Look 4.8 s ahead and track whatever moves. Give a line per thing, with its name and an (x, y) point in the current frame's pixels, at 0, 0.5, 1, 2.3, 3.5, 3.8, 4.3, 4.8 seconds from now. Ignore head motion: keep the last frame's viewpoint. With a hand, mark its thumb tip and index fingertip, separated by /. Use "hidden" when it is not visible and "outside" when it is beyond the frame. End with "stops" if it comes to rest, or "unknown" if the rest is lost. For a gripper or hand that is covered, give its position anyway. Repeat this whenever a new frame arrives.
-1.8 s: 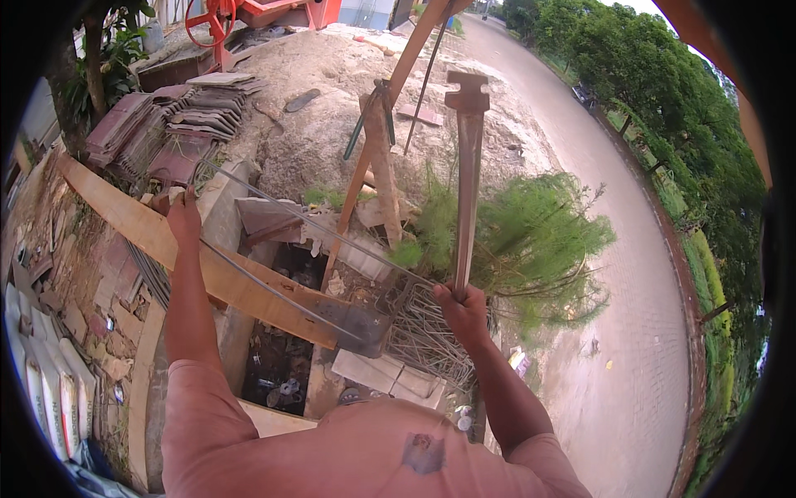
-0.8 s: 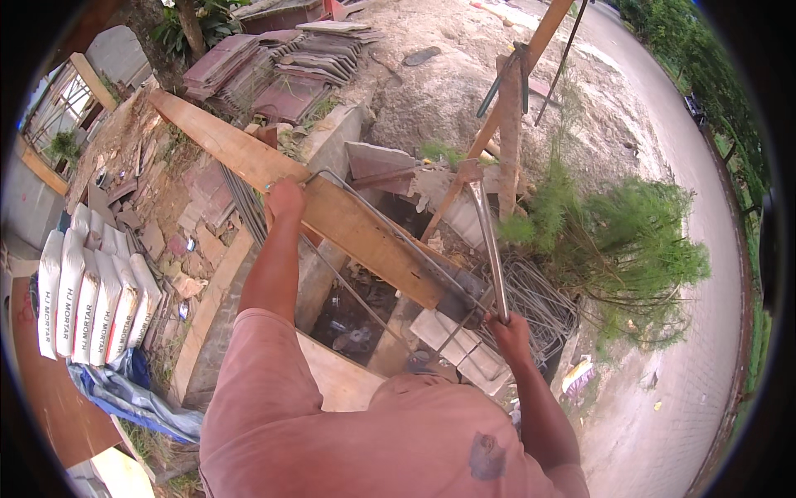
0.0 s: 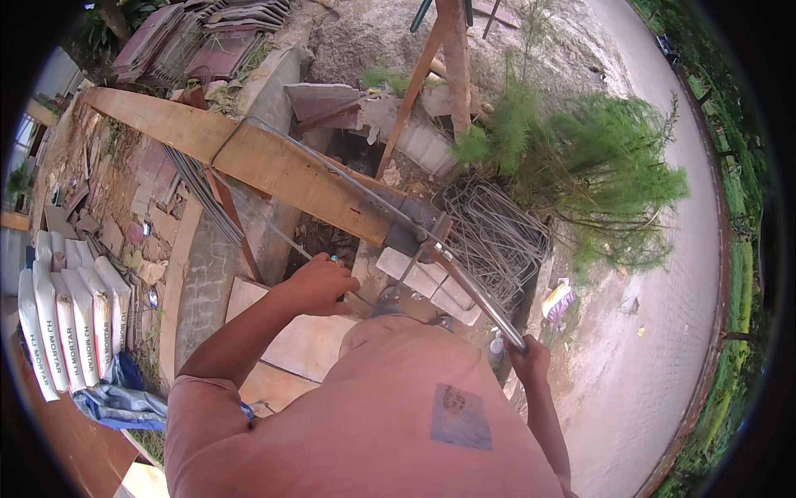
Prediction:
steel rebar bending lever: (474, 290) (485, 289) (538, 183) (476, 189) (477, 269) (478, 265) (473, 257) (412, 242)
bent rectangular rebar stirrup: (341, 173) (347, 181) (289, 247) (320, 171) (325, 166) (324, 164) (318, 170) (304, 199)
left hand: (354, 305)/(348, 286) (357, 289)/(346, 273) (414, 197)/(379, 196) (236, 218)/(249, 213) (232, 201)/(242, 203) (232, 201)/(242, 202) (225, 205)/(236, 207) (211, 198)/(221, 198)
right hand: (505, 342)/(519, 346) (494, 341)/(507, 347) (509, 288)/(511, 287) (437, 232)/(434, 235) (525, 310)/(540, 307) (535, 301)/(545, 297) (535, 286)/(540, 283) (456, 309)/(465, 302)

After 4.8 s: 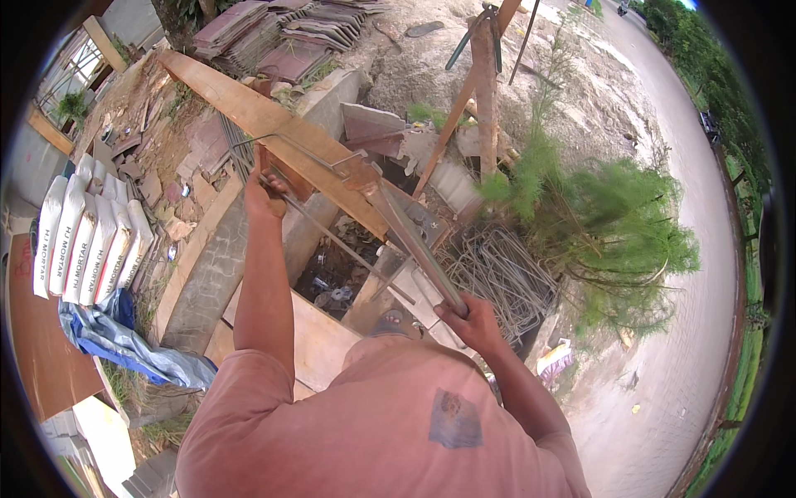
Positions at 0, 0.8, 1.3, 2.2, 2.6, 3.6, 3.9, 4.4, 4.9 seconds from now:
steel rebar bending lever: (413, 243) (480, 141) (518, 144) (476, 194) (463, 203) (463, 199) (513, 245) (513, 264) (510, 244)
bent rectangular rebar stirrup: (333, 193) (352, 166) (369, 145) (367, 176) (365, 183) (364, 176) (364, 194) (362, 197) (365, 202)
left hand: (255, 169)/(265, 171) (275, 125)/(270, 125) (264, 99)/(270, 106) (278, 122)/(272, 122) (273, 130)/(267, 131) (285, 129)/(280, 128) (280, 130)/(271, 130) (277, 128)/(266, 127) (276, 126)/(266, 126)
right hand: (440, 311)/(450, 310) (465, 239)/(476, 254) (486, 231)/(494, 249) (450, 258)/(451, 273) (447, 263)/(451, 271) (448, 263)/(454, 269) (497, 292)/(505, 297) (547, 247)/(555, 246) (539, 218)/(541, 212)

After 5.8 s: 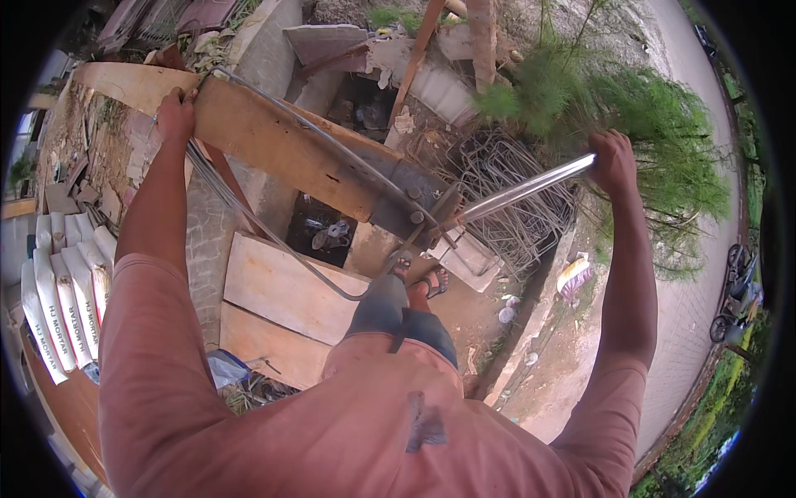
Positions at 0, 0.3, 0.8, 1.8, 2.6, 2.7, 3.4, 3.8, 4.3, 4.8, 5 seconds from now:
steel rebar bending lever: (516, 193) (510, 235) (436, 300) (544, 241) (536, 260) (536, 253) (507, 242) (506, 248) (494, 262) (510, 319) (507, 318)
bent rectangular rebar stirrup: (321, 134) (330, 115) (301, 106) (317, 129) (307, 281) (315, 278) (330, 294) (334, 300) (321, 232) (316, 249) (327, 291)
left hand: (195, 88)/(183, 92) (202, 79)/(192, 83) (192, 76)/(182, 82) (280, 240)/(283, 226) (278, 183)/(269, 187) (286, 184)/(279, 190) (305, 199)/(298, 207) (305, 199)/(296, 207) (284, 178)/(276, 200) (281, 187)/(277, 212) (297, 202)/(293, 224)
right hand: (595, 155)/(597, 154) (577, 266)/(582, 274) (464, 380)/(470, 390) (529, 309)/(534, 322) (531, 321)/(535, 329) (531, 316)/(536, 325) (534, 309)/(543, 313) (545, 306)/(555, 314) (520, 292)/(532, 285) (500, 324)/(506, 320) (497, 326)/(506, 319)

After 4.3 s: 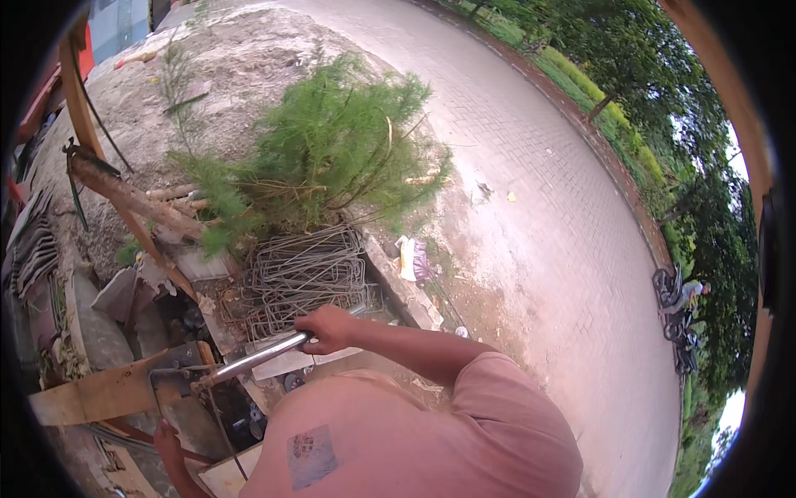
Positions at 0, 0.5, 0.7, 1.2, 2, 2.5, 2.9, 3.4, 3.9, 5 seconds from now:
steel rebar bending lever: (267, 352) (330, 363) (325, 366) (285, 376) (253, 259) (248, 279) (243, 308) (245, 314) (279, 320) (173, 317)
bent rectangular rebar stirrup: (211, 430) (212, 441) (236, 457) (238, 460) (242, 451) (240, 457) (244, 452) (243, 453) (244, 451) (245, 447)
left hand: (162, 418)/(173, 434) (160, 423)/(173, 439) (171, 423)/(184, 438) (171, 419)/(183, 434) (176, 416)/(190, 430) (171, 416)/(185, 426) (173, 414)/(186, 428) (172, 413)/(184, 427) (173, 412)/(184, 425) (176, 408)/(188, 421)
right hand: (304, 347)/(309, 334) (322, 375)/(335, 365) (321, 378)/(330, 366) (280, 388)/(297, 376) (256, 330)/(253, 307) (254, 331)/(256, 311) (238, 328)/(253, 309) (255, 327)/(257, 310) (284, 332)/(286, 317) (173, 327)/(166, 320)

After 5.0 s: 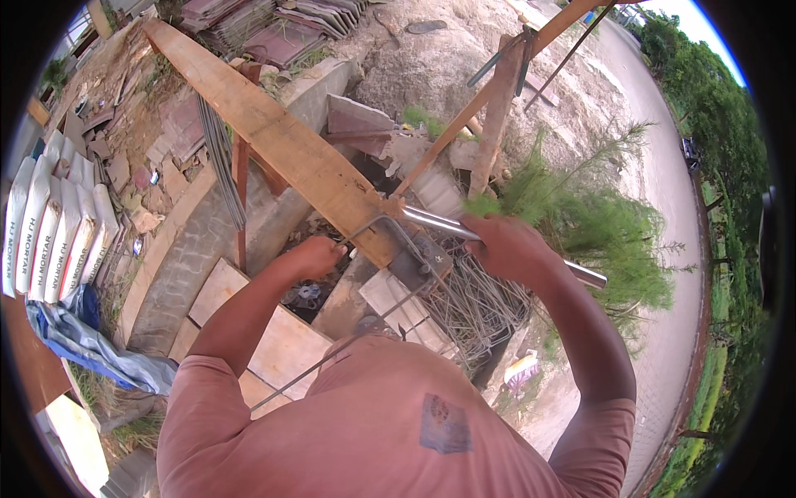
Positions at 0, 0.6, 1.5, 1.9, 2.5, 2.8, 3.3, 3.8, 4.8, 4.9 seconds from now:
steel rebar bending lever: (485, 238) (476, 207) (465, 355) (455, 344) (503, 267) (505, 256) (502, 253) (502, 253) (479, 224) (471, 223)
bent rectangular rebar stirrup: (342, 334) (341, 334) (340, 331) (334, 331) (335, 339) (336, 338) (335, 336) (335, 337) (297, 292) (276, 290)
left hand: (344, 248)/(330, 262) (344, 248)/(330, 259) (344, 241)/(321, 263) (340, 241)/(314, 265) (348, 240)/(327, 259) (349, 239)/(328, 261) (347, 240)/(324, 263) (347, 239)/(325, 262) (254, 304)/(229, 281) (224, 340)/(195, 319)
right hand: (476, 241)/(473, 228) (455, 212)/(462, 205) (471, 362)/(475, 374) (450, 356)/(458, 355) (491, 279)/(494, 271) (494, 271)/(495, 264) (489, 268)/(491, 261) (490, 269)/(490, 261) (523, 219)/(525, 218) (516, 219)/(518, 217)

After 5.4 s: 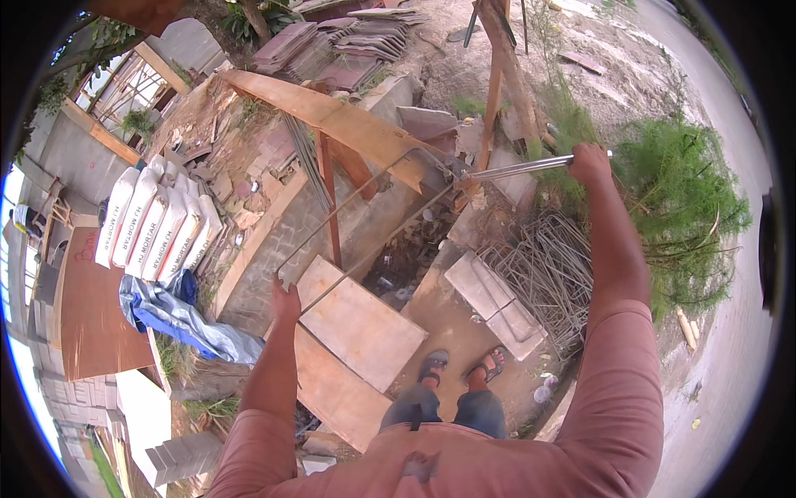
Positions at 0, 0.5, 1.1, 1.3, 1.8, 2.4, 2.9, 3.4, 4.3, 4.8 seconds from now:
steel rebar bending lever: (529, 167) (482, 236) (522, 211) (507, 226) (503, 232) (483, 239) (513, 235) (580, 362) (572, 417) (557, 367)
bent rectangular rebar stirrup: (363, 234) (357, 227) (362, 233) (358, 234) (350, 235) (350, 235) (366, 236) (389, 254) hidden hidden
left hand: (293, 284)/(272, 273) (291, 273)/(275, 262) (299, 277)/(298, 267) (298, 280)/(293, 268) (465, 274)/(484, 238) (492, 289)/(510, 278) (312, 250)/(306, 253) (301, 311)/(288, 320) (538, 282)/(538, 255) (387, 346)/(387, 341)
right hand: (571, 163)/(577, 162) (503, 292)/(519, 300) (567, 259)/(585, 258) (542, 280)/(560, 280) (524, 280)/(545, 295) (498, 301)/(513, 311) (528, 307)/(538, 308) (581, 381)/(583, 387) (563, 441)/(561, 453) (567, 385)/(569, 383)

